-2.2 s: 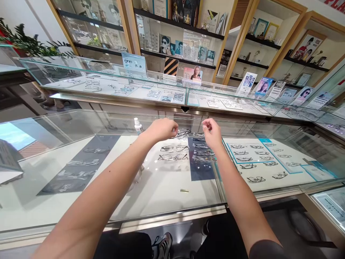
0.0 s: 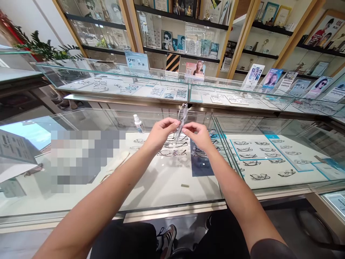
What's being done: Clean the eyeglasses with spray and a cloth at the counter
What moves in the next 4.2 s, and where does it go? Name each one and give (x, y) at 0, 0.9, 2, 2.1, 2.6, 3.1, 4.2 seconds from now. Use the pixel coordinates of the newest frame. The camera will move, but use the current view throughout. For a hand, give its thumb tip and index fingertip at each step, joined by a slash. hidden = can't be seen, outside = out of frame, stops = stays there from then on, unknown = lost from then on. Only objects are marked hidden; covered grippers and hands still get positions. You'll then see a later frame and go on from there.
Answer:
clear-framed eyeglasses with tag: (181, 122) (179, 121) (180, 122) (183, 123) (177, 125) (171, 125) (180, 123)
left hand: (181, 122)/(179, 125) (173, 125)/(172, 127) (178, 127)/(176, 130) (180, 130)/(178, 132) (170, 123)/(168, 125) (162, 119)/(160, 121) (177, 129)/(179, 130)
right hand: (182, 130)/(183, 130) (196, 122)/(195, 123) (187, 129)/(184, 124) (184, 131)/(180, 125) (191, 127)/(187, 125) (189, 130)/(185, 128) (176, 134)/(175, 130)

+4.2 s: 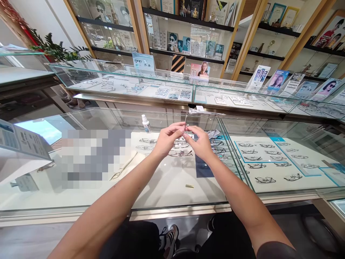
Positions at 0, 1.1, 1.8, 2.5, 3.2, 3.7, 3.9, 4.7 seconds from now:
clear-framed eyeglasses with tag: (187, 124) (195, 120) (196, 120) (189, 122) (186, 124) (195, 122) stops
small white spray bottle: (146, 124) (145, 123) (162, 125) (170, 130) (172, 131) (175, 131) (153, 118) (142, 123)
left hand: (185, 130)/(186, 131) (152, 127)/(147, 124) (153, 106)/(167, 127) (170, 117)/(174, 133) (174, 122)/(176, 135) (178, 126)/(176, 136) (161, 117)/(160, 121) (150, 130)/(143, 124)
right hand: (183, 135)/(182, 130) (188, 132)/(186, 129) (190, 130)/(188, 128) (188, 131)/(185, 135) (187, 131)/(185, 136) (194, 125)/(190, 128) (196, 123)/(192, 127) (197, 124)/(194, 128)

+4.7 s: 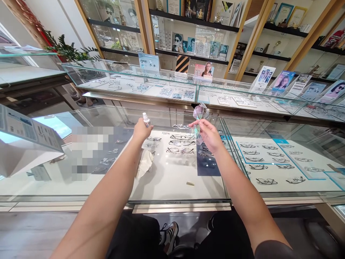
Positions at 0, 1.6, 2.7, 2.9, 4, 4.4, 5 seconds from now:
clear-framed eyeglasses with tag: (198, 122) (196, 124) (187, 125) (188, 126) (184, 132) stops
cream cleaning cloth: (144, 164) (129, 161) (177, 123) (180, 124) (182, 127) (186, 127) (184, 129)
left hand: (154, 127)/(147, 122) (129, 143)/(124, 142) (177, 120)/(175, 119) (180, 124)/(175, 121) (184, 123)/(182, 123) (185, 125)/(185, 127) (181, 121)/(181, 129)
right hand: (199, 122)/(195, 126) (197, 124)/(194, 128) (188, 129)/(185, 134) (188, 129)/(185, 134) (182, 135)/(181, 140) stops

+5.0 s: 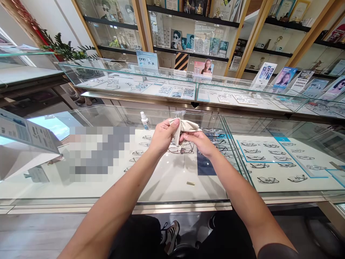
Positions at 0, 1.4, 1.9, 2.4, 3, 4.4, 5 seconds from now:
clear-framed eyeglasses with tag: (182, 133) (185, 132) (182, 134) (185, 132) (181, 133) (196, 120) (189, 124)
cream cleaning cloth: (182, 129) (184, 124) (180, 129) (184, 123) (182, 127) (190, 137) (186, 139)
left hand: (180, 120)/(180, 128) (185, 131)/(182, 122) (183, 123)/(178, 128) (185, 130)/(184, 122) (178, 120)/(181, 127) (187, 126)/(189, 139) (191, 129)/(188, 141)
right hand: (182, 136)/(180, 142) (186, 131)/(184, 136) (181, 135)/(179, 141) (186, 132)/(183, 136) (182, 135)/(179, 139) (198, 122)/(194, 124) (191, 127)/(186, 127)

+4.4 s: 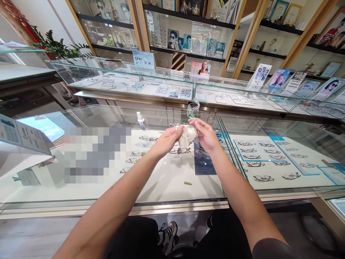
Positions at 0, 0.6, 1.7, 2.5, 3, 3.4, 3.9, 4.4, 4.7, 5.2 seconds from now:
clear-framed eyeglasses with tag: (192, 120) (186, 124) (188, 123) (189, 123) (188, 124) (192, 122) (189, 124) (191, 122) (191, 122) (188, 123)
left hand: (183, 126)/(185, 139) (187, 129)/(185, 141) (193, 143)/(190, 135) (190, 132)/(189, 129) (186, 129)/(188, 133) (191, 139)/(193, 134) (188, 130)/(188, 131) (188, 132)/(189, 134) (192, 139)/(191, 132) (185, 127)/(186, 132)
right hand: (195, 122)/(190, 124) (187, 127)/(182, 127) (190, 125)/(187, 128) (189, 125)/(184, 126) (189, 127)/(185, 128) (193, 124)/(190, 125) (187, 127)/(183, 128) (191, 125)/(187, 126) (192, 124)/(188, 126) (186, 128)/(182, 130)

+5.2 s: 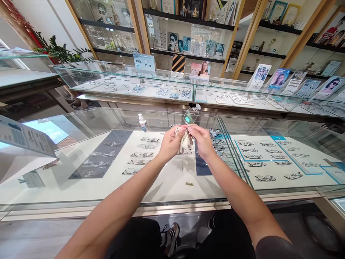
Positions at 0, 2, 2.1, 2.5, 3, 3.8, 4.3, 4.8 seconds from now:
clear-framed eyeglasses with tag: (189, 124) (198, 119) (198, 120) (210, 117) (201, 121) (186, 124) (184, 126) (182, 119)
cream cleaning cloth: (184, 140) (188, 130) (191, 132) (190, 142) (150, 140) (137, 150) stops
left hand: (186, 128)/(187, 133) (193, 136)/(196, 122) (196, 140)/(199, 122) (189, 132)/(195, 127) (156, 127)/(157, 129) (187, 135)/(180, 109) (186, 133)/(181, 115) (179, 124)/(166, 112)
right hand: (188, 128)/(183, 131) (194, 124)/(192, 126) (195, 124)/(193, 126) (209, 116)/(207, 117) (202, 120)/(200, 122) (191, 129)/(191, 134) (191, 131)/(191, 137) (200, 124)/(200, 116)

